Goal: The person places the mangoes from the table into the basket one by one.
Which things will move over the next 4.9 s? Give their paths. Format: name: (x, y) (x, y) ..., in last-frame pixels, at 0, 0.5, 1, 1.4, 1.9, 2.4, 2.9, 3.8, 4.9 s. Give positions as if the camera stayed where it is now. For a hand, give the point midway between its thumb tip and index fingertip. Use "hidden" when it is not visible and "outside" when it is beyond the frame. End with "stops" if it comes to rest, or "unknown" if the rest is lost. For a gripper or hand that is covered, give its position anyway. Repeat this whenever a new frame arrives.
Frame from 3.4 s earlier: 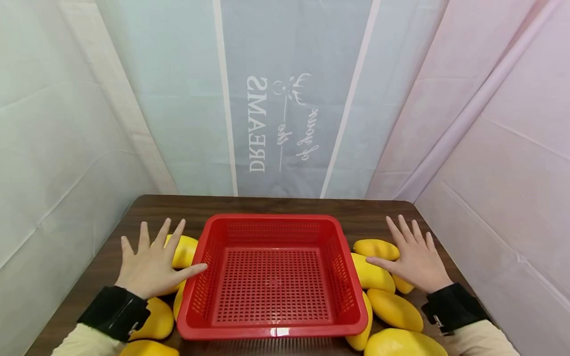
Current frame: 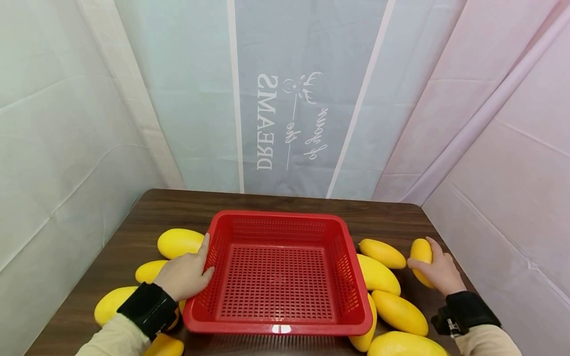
yellow mango: (422, 261) (416, 247) (403, 238) (390, 234) (370, 227) (352, 228) (338, 231) (306, 232) (279, 243)
right hand: (429, 250) (422, 237) (407, 230) (391, 226) (370, 217) (352, 220) (337, 224) (303, 226) (275, 241)

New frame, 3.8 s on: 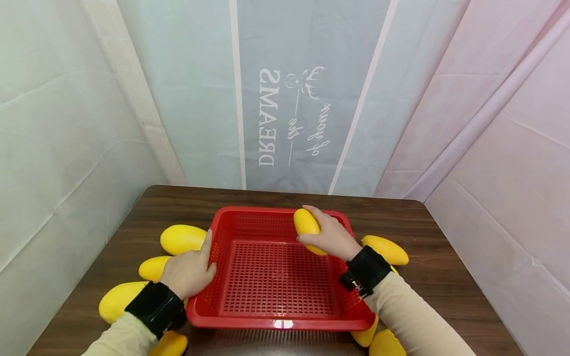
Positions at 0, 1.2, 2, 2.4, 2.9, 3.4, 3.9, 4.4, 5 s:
yellow mango: (308, 228) (281, 240) (254, 247) (246, 249) (239, 250) (238, 252) stops
right hand: (305, 223) (277, 237) (250, 246) (242, 246) (236, 248) (234, 249) (234, 254) (235, 252) (236, 250)

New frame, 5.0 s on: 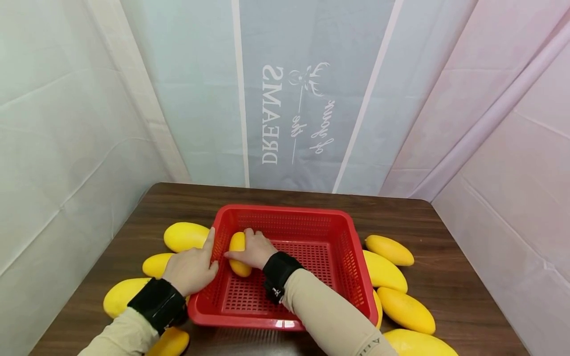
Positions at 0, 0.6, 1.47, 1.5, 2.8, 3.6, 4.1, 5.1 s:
right hand: (237, 248) (241, 241) (260, 232) (261, 232) (307, 219) (341, 212) (356, 218) (380, 237)

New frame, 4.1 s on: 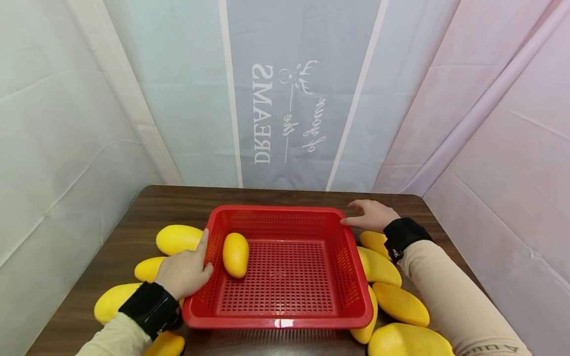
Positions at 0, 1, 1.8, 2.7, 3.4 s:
right hand: (350, 215) (373, 233) (378, 241) (377, 241) (378, 236)

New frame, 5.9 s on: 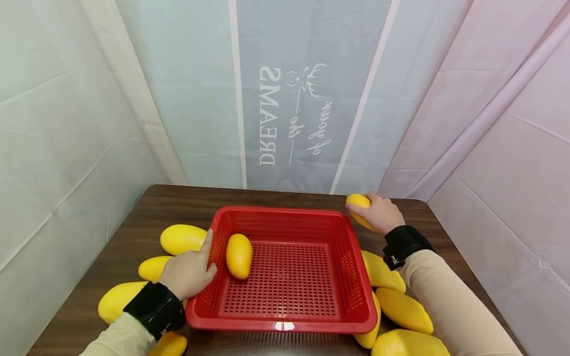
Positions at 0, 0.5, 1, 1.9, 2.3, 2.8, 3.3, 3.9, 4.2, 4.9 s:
yellow mango: (362, 211) (350, 211) (332, 211) (307, 219) (299, 223) (292, 232) (290, 238) (284, 247) (279, 250) (269, 255)
right hand: (361, 205) (348, 205) (330, 206) (305, 215) (297, 220) (290, 229) (286, 232) (278, 237) (274, 239) (268, 237)

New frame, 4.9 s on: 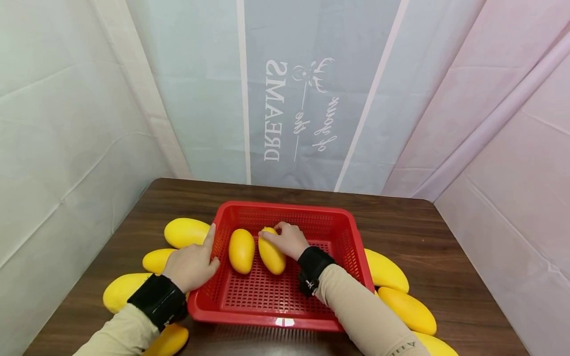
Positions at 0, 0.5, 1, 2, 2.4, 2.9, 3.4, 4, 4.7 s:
right hand: (271, 234) (271, 235) (271, 236) (269, 233) (273, 231) (287, 228) (305, 225) (339, 222) (371, 238)

